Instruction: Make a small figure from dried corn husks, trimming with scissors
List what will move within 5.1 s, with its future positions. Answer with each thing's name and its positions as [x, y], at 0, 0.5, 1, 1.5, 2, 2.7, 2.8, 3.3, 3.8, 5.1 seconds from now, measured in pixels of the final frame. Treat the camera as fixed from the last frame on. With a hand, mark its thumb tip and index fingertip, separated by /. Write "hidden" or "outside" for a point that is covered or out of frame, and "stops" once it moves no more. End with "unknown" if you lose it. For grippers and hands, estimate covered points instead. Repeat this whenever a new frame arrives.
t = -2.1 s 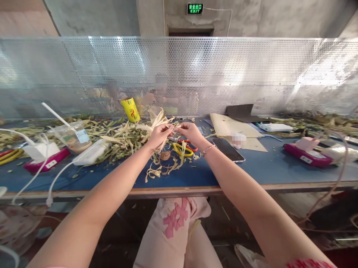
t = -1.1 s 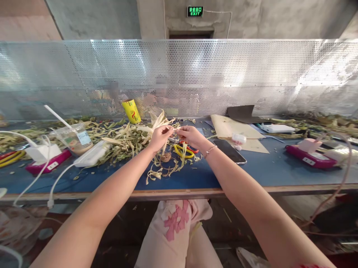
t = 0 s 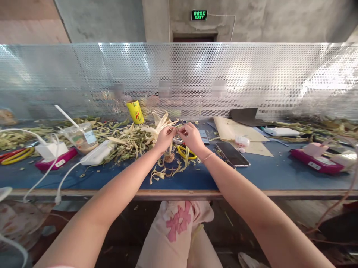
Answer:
left hand: [179, 129]/[177, 131] [178, 128]/[177, 132] [182, 132]/[179, 135] [182, 135]/[182, 137] [183, 136]/[181, 138] [183, 133]/[178, 135] [183, 132]/[178, 135] [184, 134]/[180, 137] stops
right hand: [179, 133]/[179, 134] [179, 132]/[179, 134] [182, 129]/[182, 132] [186, 128]/[187, 130] [183, 129]/[184, 130] [182, 131]/[182, 133] [182, 131]/[182, 133] [183, 132]/[181, 134] [184, 130]/[182, 133] [185, 127]/[184, 128]

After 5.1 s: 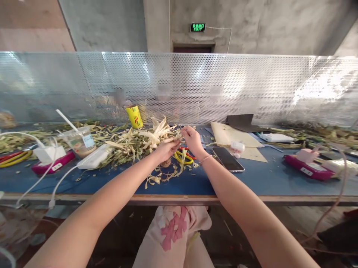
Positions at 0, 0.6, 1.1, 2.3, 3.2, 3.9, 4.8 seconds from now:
left hand: [180, 142]/[179, 141] [179, 139]/[170, 144] unknown

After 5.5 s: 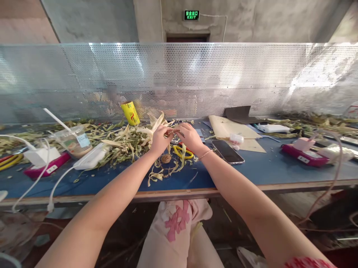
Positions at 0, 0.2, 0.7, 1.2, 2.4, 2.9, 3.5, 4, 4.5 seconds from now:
right hand: [175, 132]/[173, 133] [175, 132]/[173, 134] [177, 132]/[174, 135] [179, 132]/[174, 136] [177, 132]/[176, 134] [173, 134]/[175, 135] [175, 136]/[174, 136] [179, 131]/[176, 129] [180, 129]/[180, 127]

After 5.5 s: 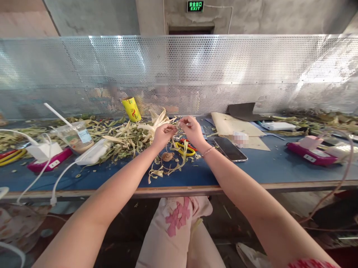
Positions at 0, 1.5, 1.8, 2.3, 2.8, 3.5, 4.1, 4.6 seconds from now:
right hand: [181, 124]/[179, 124] [177, 129]/[172, 127] [178, 130]/[175, 128] [176, 128]/[176, 130] [175, 127]/[175, 130] [176, 130]/[175, 132] [178, 131]/[176, 133] [177, 125]/[177, 128]

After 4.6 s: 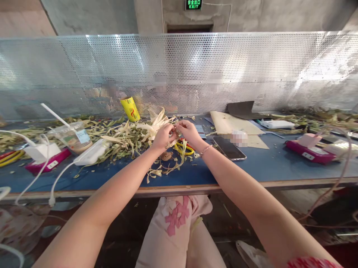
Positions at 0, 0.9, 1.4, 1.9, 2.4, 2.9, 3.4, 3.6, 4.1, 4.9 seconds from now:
small dried corn husk figure: [175, 130] [175, 130] [177, 128] [182, 130] [183, 132] [184, 133] [184, 130] [182, 129] [179, 128] [176, 127]
left hand: [174, 134]/[173, 134] [171, 130]/[170, 133] [173, 128]/[173, 132] [174, 133]/[173, 137] [179, 136]/[176, 140] [184, 137]/[177, 141] [182, 133]/[176, 138] [172, 128]/[171, 131] [176, 129]/[175, 126] [175, 129]/[173, 127]
right hand: [176, 125]/[175, 128] [175, 123]/[178, 127] [181, 116]/[183, 125] [183, 116]/[186, 124] [182, 117]/[187, 125] [180, 120]/[185, 127] [183, 116]/[187, 124] [187, 114]/[188, 123] [184, 115]/[185, 123] [180, 123]/[181, 120]

